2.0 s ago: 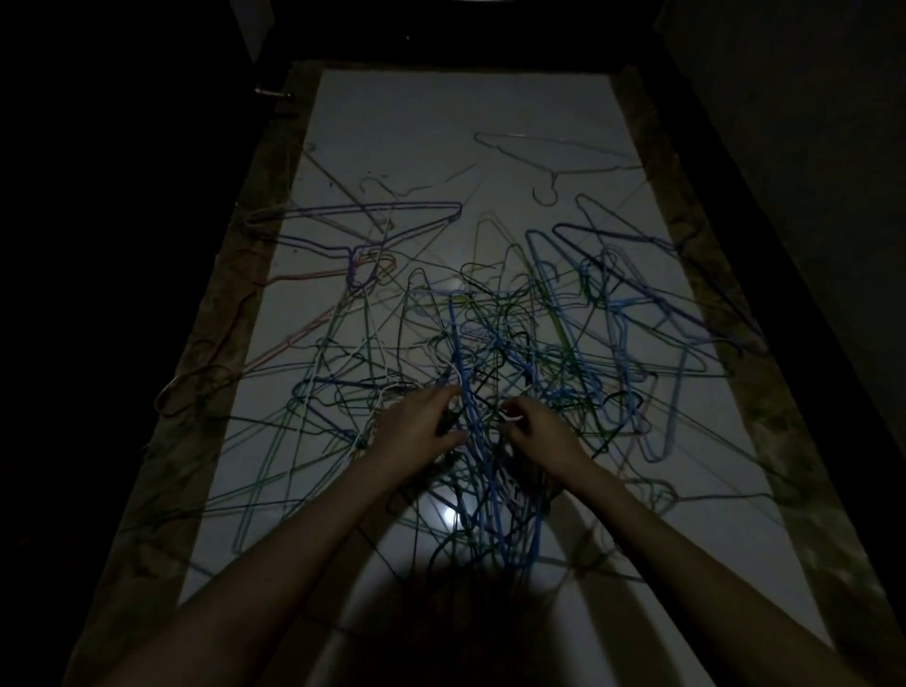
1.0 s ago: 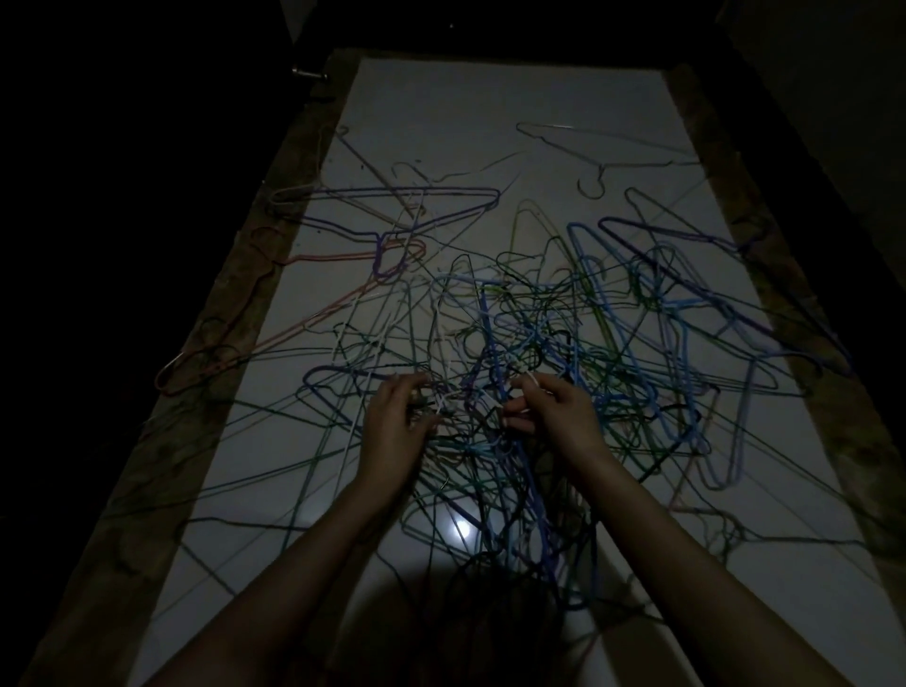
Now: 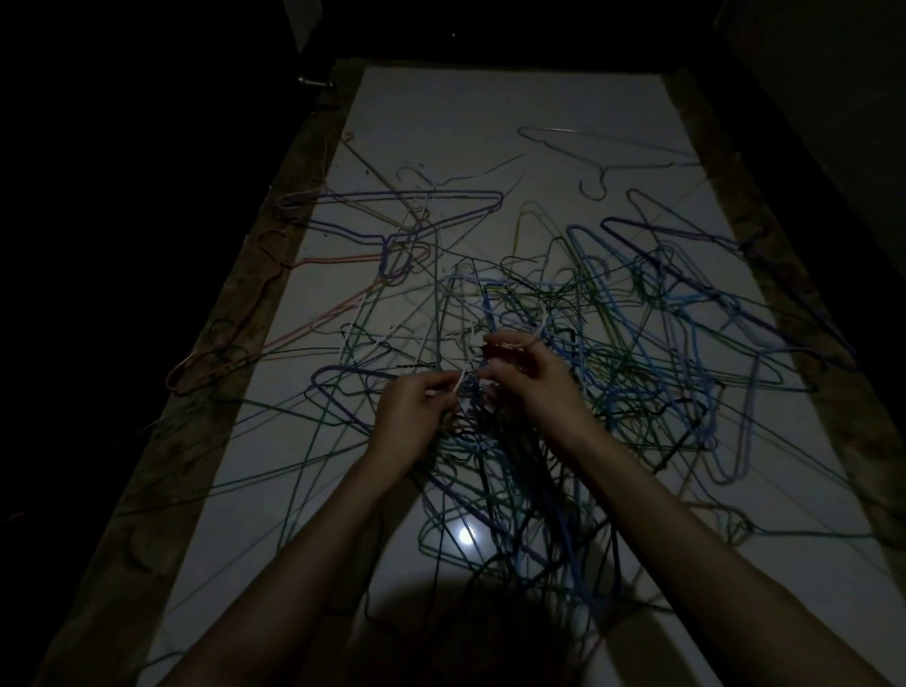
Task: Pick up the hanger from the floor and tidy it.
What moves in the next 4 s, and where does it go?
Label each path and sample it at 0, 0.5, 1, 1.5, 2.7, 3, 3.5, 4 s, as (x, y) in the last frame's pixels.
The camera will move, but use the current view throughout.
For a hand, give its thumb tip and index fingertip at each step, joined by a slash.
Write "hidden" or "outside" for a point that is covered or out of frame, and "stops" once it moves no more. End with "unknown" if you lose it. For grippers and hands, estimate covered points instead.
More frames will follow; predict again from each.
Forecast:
teal green hanger: (368, 375) (368, 332) (341, 331) (325, 320) (287, 291) (314, 295) (305, 311) (366, 294)
white hanger: (418, 368) (421, 368) (411, 362) (411, 356) (368, 377) (379, 386) (434, 355) (460, 325)
left hand: (449, 390)/(456, 369) (446, 348)/(464, 340) (452, 342)/(465, 330) (461, 377)/(474, 364) (431, 360)/(433, 367) (441, 381)/(450, 382) (402, 231)/(421, 240) (401, 171)/(425, 191)
right hand: (492, 359)/(485, 340) (497, 378)/(507, 342) (471, 449)/(472, 444) (481, 425)/(481, 417) (498, 428)/(485, 380) (536, 383)/(533, 354) (534, 414)/(530, 380) (490, 302)/(501, 256)

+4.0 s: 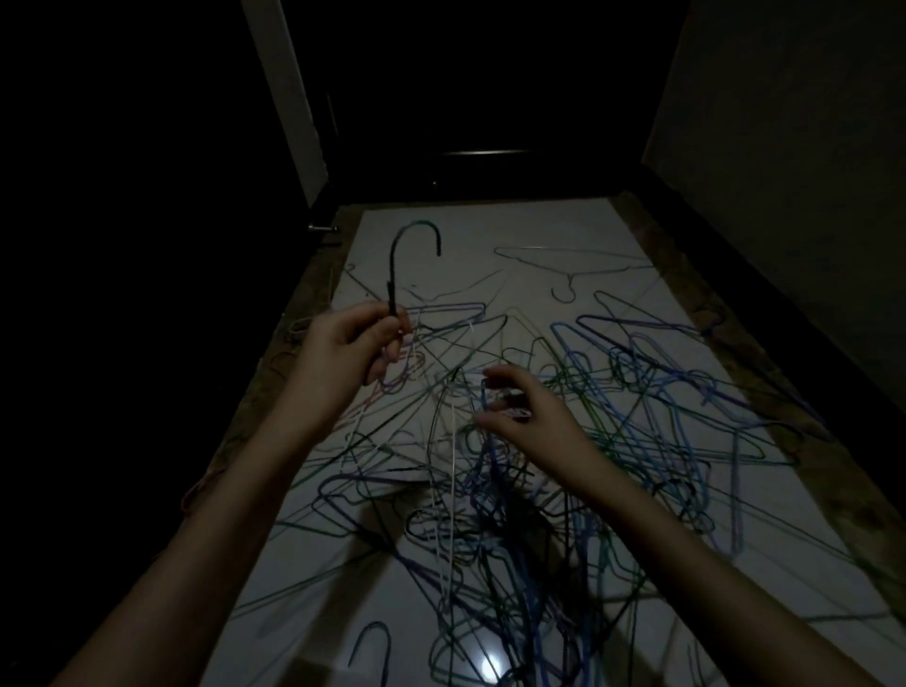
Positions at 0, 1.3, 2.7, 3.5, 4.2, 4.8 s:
teal green hanger: (368, 408) (250, 470) (352, 480) (451, 523) (441, 523) (438, 519)
white hanger: (446, 432) (403, 450) (457, 443) (460, 502) (448, 504) (447, 506)
thin black wire hanger: hidden hidden hidden hidden (533, 503) (569, 366)
left hand: (392, 316)/(410, 331) (264, 400)/(270, 418) (330, 378)/(340, 382) (475, 428)/(483, 414) (457, 435)/(467, 427) (448, 416)/(454, 405)
right hand: (472, 408)/(479, 368) (399, 384)/(387, 393) (455, 372)/(453, 374) (549, 462)/(548, 458) (526, 476)/(525, 480) (607, 285)/(595, 281)

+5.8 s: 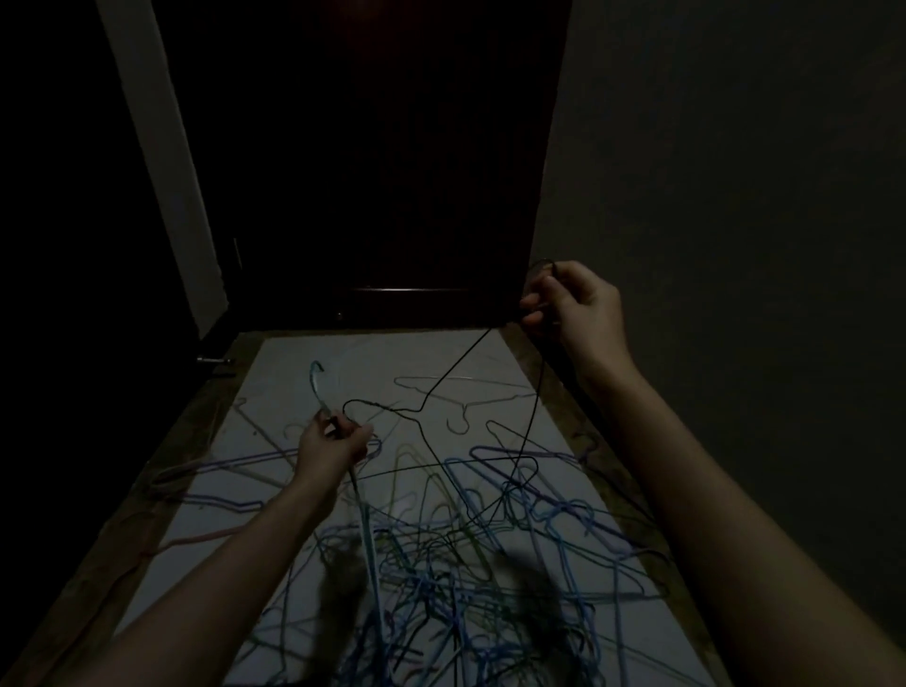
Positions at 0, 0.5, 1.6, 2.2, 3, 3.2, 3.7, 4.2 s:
teal green hanger: (364, 517) (462, 468) (509, 464) (391, 523) (399, 554) (375, 546) (409, 577) (409, 583)
white hanger: (368, 517) (466, 461) (515, 457) (396, 522) (403, 547) (375, 541) (406, 572) (406, 580)
thin black wire hanger: (481, 411) (561, 412) (552, 464) (463, 524) (422, 552) (385, 552) (415, 584) (412, 594)
left hand: (367, 431)/(346, 431) (443, 401)/(431, 413) (489, 367)/(482, 378) (420, 434)/(409, 422) (416, 493)/(414, 467) (401, 480)/(401, 463) (437, 510)/(442, 494) (440, 512)/(445, 499)
right hand: (548, 279)/(530, 283) (677, 297)/(660, 295) (533, 406)/(529, 379) (455, 453)/(451, 445) (419, 473)/(413, 466) (425, 481)/(418, 475) (511, 632)/(506, 627) outside

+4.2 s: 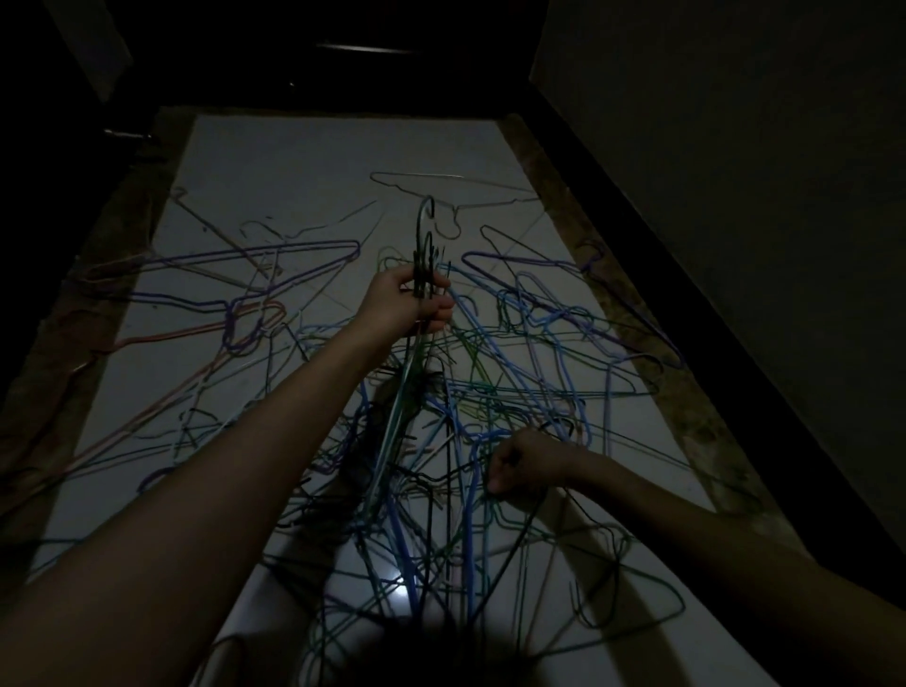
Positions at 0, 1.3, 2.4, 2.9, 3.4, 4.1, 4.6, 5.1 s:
teal green hanger: (403, 375) (329, 357) (450, 309) (524, 316) (459, 315) (367, 356) (356, 389) (343, 388)
white hanger: (401, 373) (333, 357) (470, 296) (530, 311) (464, 304) (364, 351) (352, 385) (339, 383)
thin black wire hanger: (408, 385) (339, 371) (456, 319) (528, 328) (469, 333) (378, 376) (364, 402) (351, 401)
dark green wire hanger: (503, 503) (551, 411) (620, 392) (714, 335) (582, 301) (394, 384) (376, 405) (362, 407)
blue plastic hanger: (432, 503) (432, 503) (432, 503) (432, 503) (432, 503) (432, 503) (432, 503) (415, 514)
left hand: (438, 304)/(445, 290) (435, 293)/(432, 276) (545, 287)/(549, 273) (628, 268)/(624, 262) (551, 190)/(560, 164) (450, 270)/(463, 252) (424, 315)/(433, 301) (412, 312)/(421, 301)
right hand: (486, 486)/(489, 485) (569, 293)/(571, 306) (710, 262)/(717, 277) (862, 172)/(882, 186) (713, 161)/(719, 174) (529, 274)/(533, 252) (489, 446)/(494, 420) (460, 458)/(454, 456)

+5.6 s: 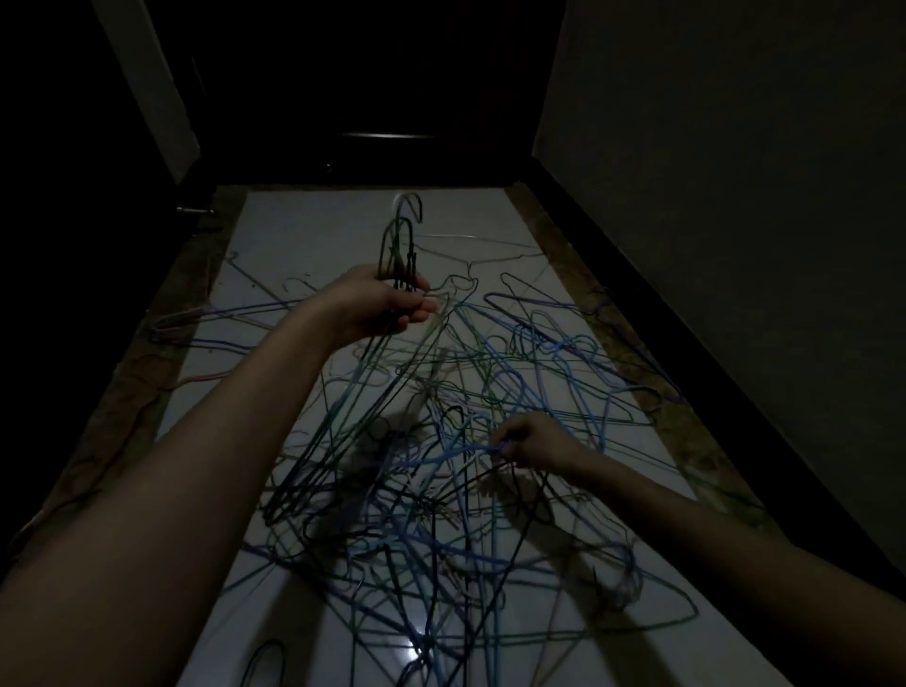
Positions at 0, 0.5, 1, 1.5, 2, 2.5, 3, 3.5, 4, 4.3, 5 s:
teal green hanger: (361, 375) (390, 411) (416, 423) (406, 436) (409, 447) (382, 424) (335, 392) (391, 407) (394, 426) (382, 428) (322, 433)
white hanger: (361, 371) (390, 407) (417, 418) (406, 432) (408, 443) (382, 420) (335, 387) (393, 402) (394, 422) (383, 424) (322, 429)
thin black wire hanger: (375, 390) (399, 417) (424, 430) (413, 443) (416, 454) (387, 432) (343, 401) (399, 414) (402, 433) (389, 435) (328, 440)
dark green wire hanger: (385, 397) (406, 420) (429, 434) (417, 448) (420, 458) (391, 437) (348, 405) (404, 418) (406, 437) (392, 439) (331, 444)
blue plastic hanger: (467, 510) (460, 427) (453, 424) (432, 436) (437, 446) (402, 432) (351, 401) (410, 413) (414, 434) (401, 436) (329, 440)
green wire hanger: hidden hidden hidden (518, 571) (512, 581) (499, 538) (472, 434) (479, 406) (429, 426) (408, 435) (337, 443)
left hand: (417, 299)/(426, 289) (444, 338)/(454, 326) (469, 354)/(471, 319) (447, 367)/(457, 349) (450, 376)/(458, 360) (426, 356)/(440, 338) (402, 327)/(413, 307) (432, 334)/(441, 310) (437, 355)/(446, 333) (413, 354)/(419, 336) (365, 357)/(368, 338)
right hand: (507, 453)/(491, 453) (502, 352)/(487, 359) (477, 342)/(460, 321) (511, 440)/(502, 436) (510, 501)/(515, 502) (502, 459)/(493, 460) (496, 353)/(488, 353) (492, 312)/(482, 306) (442, 335)/(436, 321) (454, 402)/(450, 393) (419, 507)/(426, 496)

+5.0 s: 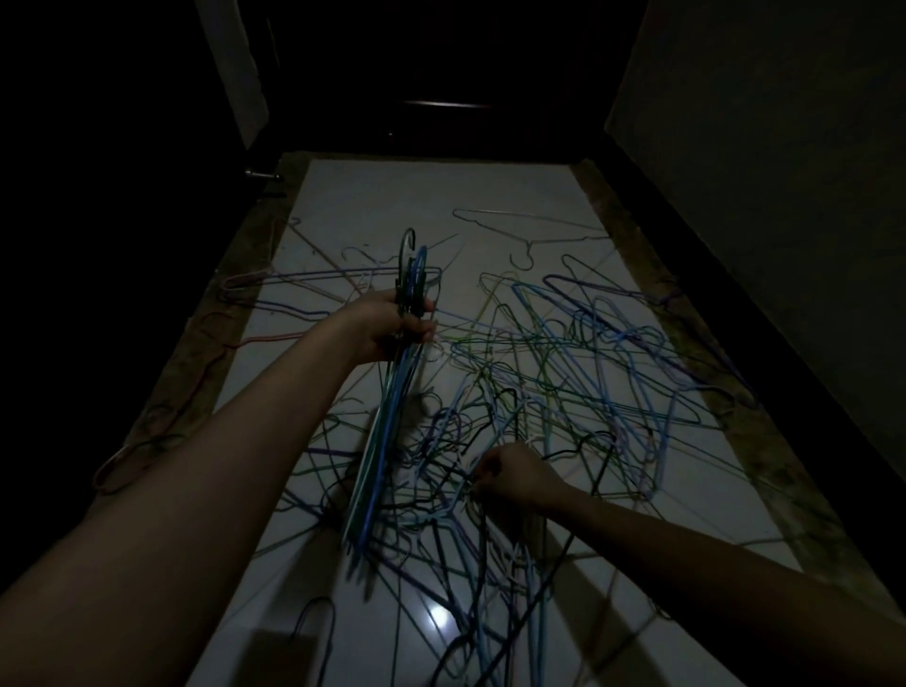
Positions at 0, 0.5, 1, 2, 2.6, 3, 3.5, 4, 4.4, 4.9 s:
teal green hanger: (382, 404) (367, 392) (350, 385) (382, 373) (479, 379) (475, 381) (493, 384) (514, 397) (506, 405) (538, 395)
white hanger: (382, 399) (367, 389) (350, 380) (385, 369) (477, 375) (473, 378) (493, 381) (516, 393) (509, 402) (538, 392)
thin black wire hanger: (388, 411) (373, 400) (357, 392) (393, 381) (486, 387) (483, 388) (500, 391) (521, 403) (512, 412) (544, 399)
dark green wire hanger: (391, 415) (376, 404) (360, 397) (399, 385) (491, 391) (485, 393) (504, 395) (524, 407) (515, 416) (549, 402)
blue plastic hanger: (395, 411) (382, 397) (364, 389) (408, 381) (503, 387) (494, 389) (513, 392) (532, 405) (522, 413) (558, 398)
green wire hanger: (401, 415) (387, 404) (368, 397) (414, 387) (512, 394) (505, 394) (529, 393) (551, 403) (540, 410) (575, 394)
thick black hanger: (527, 531) (506, 516) (513, 439) (612, 301) (534, 358) (516, 374) (538, 375) (559, 388) (549, 394) (580, 381)
light blue plastic hanger: (587, 365) (587, 365) (587, 365) (587, 365) (587, 365) (587, 365) (587, 365) (587, 365) (601, 374) (616, 357)
left hand: (429, 330)/(434, 311) (413, 316)/(418, 295) (393, 302)/(400, 281) (404, 297)/(413, 282) (532, 294)/(534, 273) (525, 304)/(530, 286) (539, 308)/(546, 291) (564, 323)/(568, 308) (555, 334)/(555, 317) (543, 320)/(546, 305)
right hand: (469, 487)/(477, 477) (476, 431)/(476, 436) (509, 337)/(514, 338) (615, 259)/(617, 252) (532, 281)/(531, 273) (540, 300)/(536, 291) (621, 412)/(621, 402) (619, 431)/(615, 427) (633, 418)/(631, 413) (652, 401)/(644, 395)

